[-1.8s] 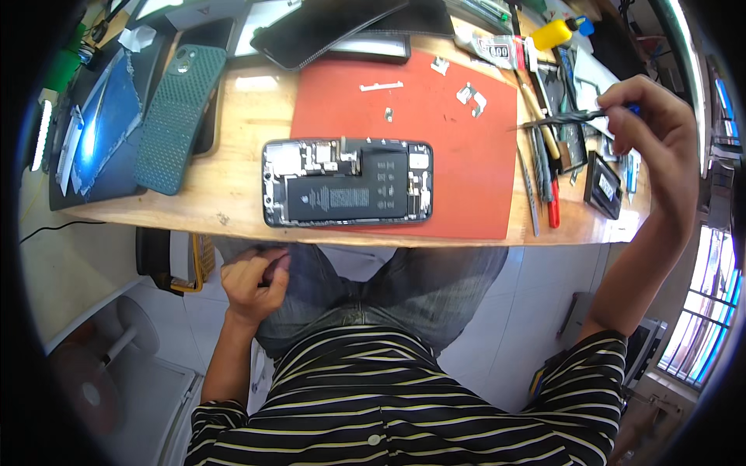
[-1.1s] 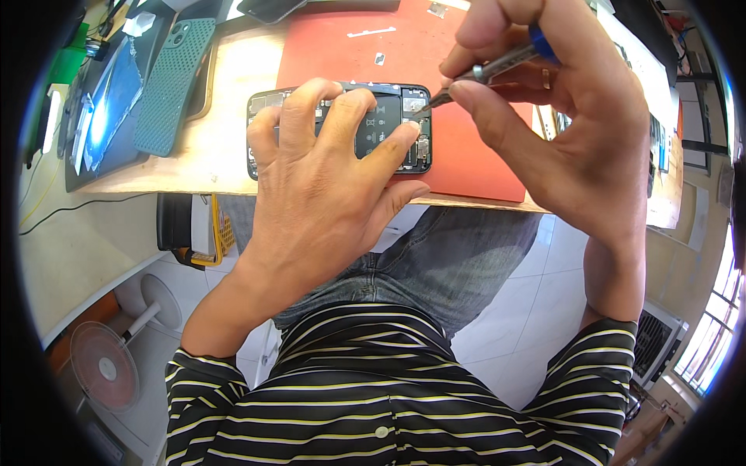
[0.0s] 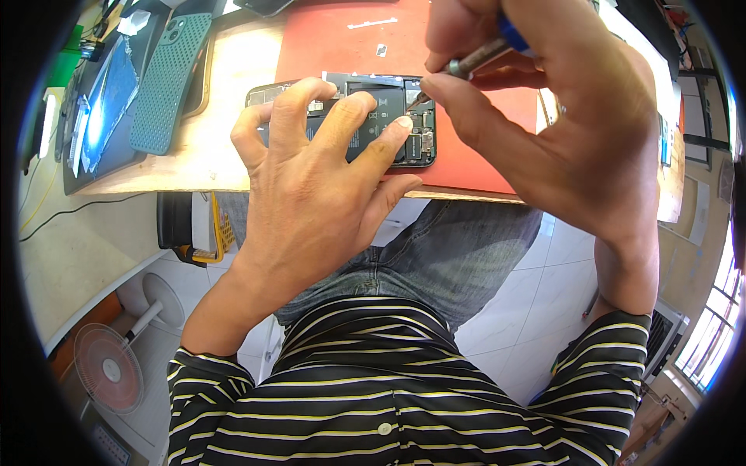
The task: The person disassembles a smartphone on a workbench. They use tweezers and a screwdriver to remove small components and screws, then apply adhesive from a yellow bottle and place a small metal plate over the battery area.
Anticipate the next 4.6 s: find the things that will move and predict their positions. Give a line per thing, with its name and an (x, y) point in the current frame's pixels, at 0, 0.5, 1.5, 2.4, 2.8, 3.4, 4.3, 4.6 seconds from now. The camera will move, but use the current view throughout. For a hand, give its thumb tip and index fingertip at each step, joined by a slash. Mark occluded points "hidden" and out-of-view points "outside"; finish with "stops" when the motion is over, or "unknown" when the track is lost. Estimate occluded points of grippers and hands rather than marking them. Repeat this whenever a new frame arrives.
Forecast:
blue-capped precision screwdriver: (466, 66) (457, 73) (507, 68) (545, 117) stops
perforated metal tweezers: (556, 159) (556, 159) (556, 159) (556, 159) (563, 176) (512, 271) (525, 276) (606, 267)
left hand: (398, 184)/(389, 140) (401, 182)/(394, 135) (396, 136)/(395, 113) (359, 138)/(362, 116) (376, 200)/(373, 173) (416, 277)/(441, 259) (417, 287)/(431, 280) (390, 265)/(399, 267)
right hand: (434, 101)/(455, 43) (418, 109)/(445, 56) (479, 72)/(504, 35) (559, 129)/(567, 123) (563, 153)/(568, 162) (525, 270)/(522, 262) (478, 295)/(472, 273) (587, 281)/(561, 270)

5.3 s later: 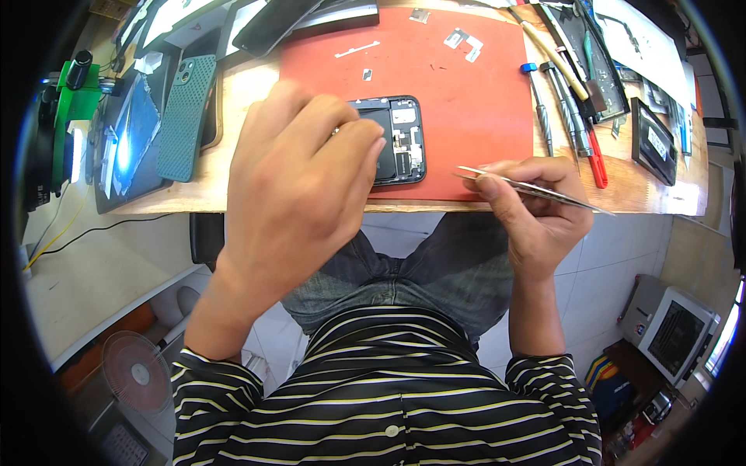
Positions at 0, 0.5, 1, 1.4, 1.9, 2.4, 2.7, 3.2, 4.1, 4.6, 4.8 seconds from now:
perforated metal tweezers: (534, 190) (520, 176) (491, 177) (492, 174) (486, 191) (492, 178) (496, 179) (490, 175) (467, 175) (294, 95) (297, 103)
left hand: (359, 147)/(372, 132) (371, 156)/(384, 136) (391, 200)/(407, 150) (402, 204)/(411, 149) (414, 204)/(410, 148) (408, 210)/(411, 149) (413, 207)/(409, 152) (413, 213)/(406, 155) (410, 217)/(394, 161) (403, 214)/(394, 161) (400, 214)/(392, 161)
right hand: (483, 184)/(508, 171) (466, 160)/(504, 149) (440, 166)/(441, 139) (438, 159)/(438, 136) (434, 165)/(435, 144) (440, 157)/(437, 138) (447, 161)/(438, 138) (433, 166)/(449, 130) (430, 160)/(420, 139) (333, 85)/(324, 82) (352, 90)/(344, 102)

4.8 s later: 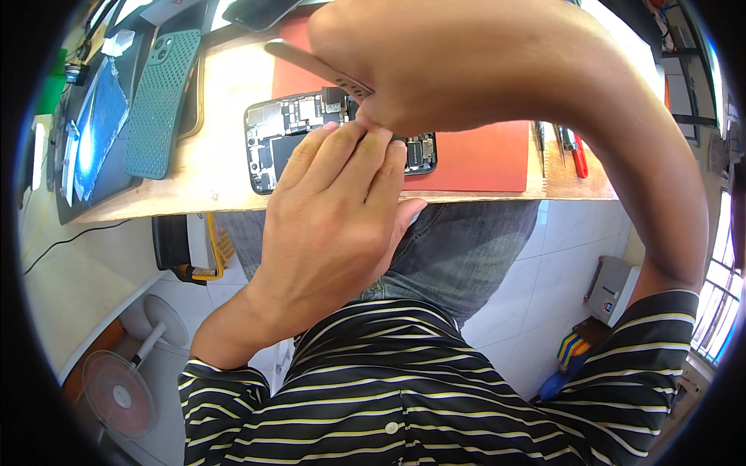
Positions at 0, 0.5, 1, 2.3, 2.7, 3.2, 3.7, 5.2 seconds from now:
opened smartphone: (340, 137) (341, 137) (340, 138) (369, 140) (380, 138) (379, 136) (365, 132) (358, 147)
perforated metal tweezers: (338, 79) (350, 72) (338, 67) (379, 68) (405, 78) (428, 85) (469, 33) (395, 39)
left hand: (400, 206)/(397, 151) (405, 198)/(406, 136) (406, 193)/(405, 128) (280, 94)/(317, 48) (327, 96)/(391, 69) (409, 154)/(385, 77) (414, 165)/(411, 129) (404, 195)/(395, 137)
right hand: (407, 73)/(380, 85) (421, 79)/(404, 75) (369, 90)/(373, 91) (416, 85)/(396, 79) (420, 104)/(404, 87) (447, 136)/(428, 101) (439, 68)/(476, 58) (390, 86)/(422, 72)

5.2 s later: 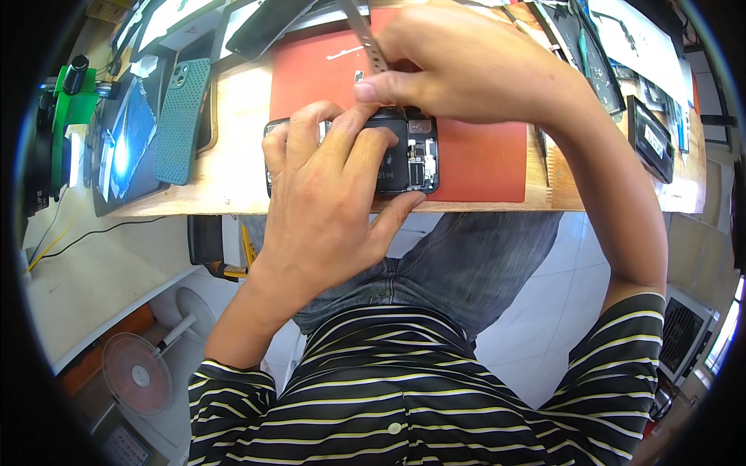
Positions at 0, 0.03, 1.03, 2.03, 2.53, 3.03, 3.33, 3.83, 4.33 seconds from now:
opened smartphone: (352, 153) (352, 152) (356, 144) (357, 144) (368, 148) (355, 150) stops
perforated metal tweezers: (372, 49) (367, 52) (368, 55) (450, 66) (555, 136) stops
yellow needle-tip bottle: hidden hidden hidden hidden outside (564, 23) (574, 66) (579, 155) (484, 238)
left hand: (401, 198)/(385, 143) (400, 198)/(384, 142) (390, 142)/(383, 121) (400, 143)/(389, 107) (393, 144)/(405, 108) (400, 150)/(406, 112) stops
right hand: (375, 94)/(412, 78) (368, 90)/(406, 75) (362, 79)/(396, 90) (425, 32)/(472, 50) (551, 120)/(575, 151) outside outside (579, 138)/(595, 108) (471, 237)/(486, 203)

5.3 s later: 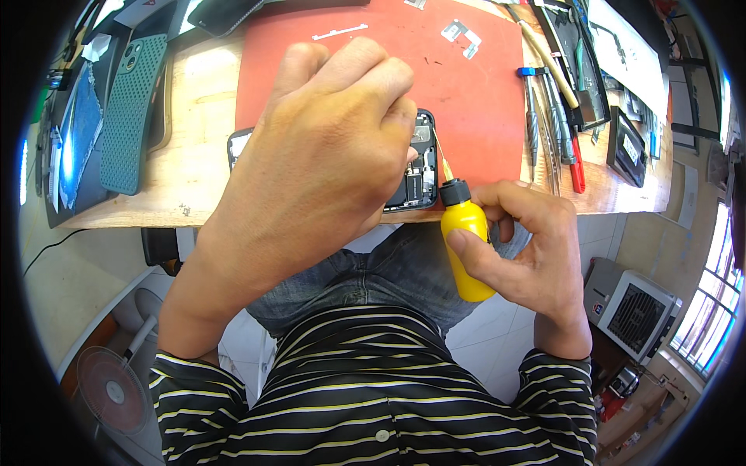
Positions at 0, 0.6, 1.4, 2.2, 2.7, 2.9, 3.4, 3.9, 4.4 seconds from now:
yellow needle-tip bottle: (469, 242) (468, 242) (471, 254) (623, 3) outside outside stops
right hand: (457, 242)/(470, 210) (449, 235)/(472, 215) (452, 243)/(468, 223) outside outside outside outside (481, 8)/outside outside

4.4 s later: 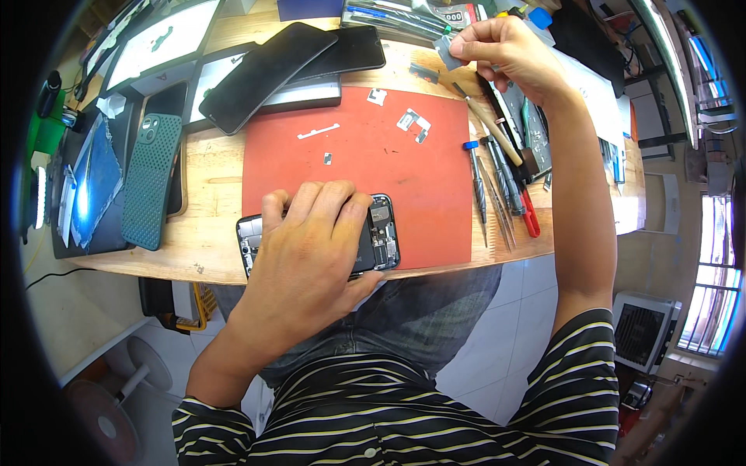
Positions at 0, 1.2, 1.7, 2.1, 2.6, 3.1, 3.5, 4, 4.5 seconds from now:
small thin metal blade: (450, 51) (474, 187) (460, 196) (479, 202) (419, 213) (410, 207) stops
right hand: (449, 50)/(455, 56) (475, 185)/(474, 184) (462, 183)/(463, 190) (490, 183)/(472, 180) (422, 223)/(426, 186) (416, 216)/(417, 183) (416, 217)/(411, 183) stops

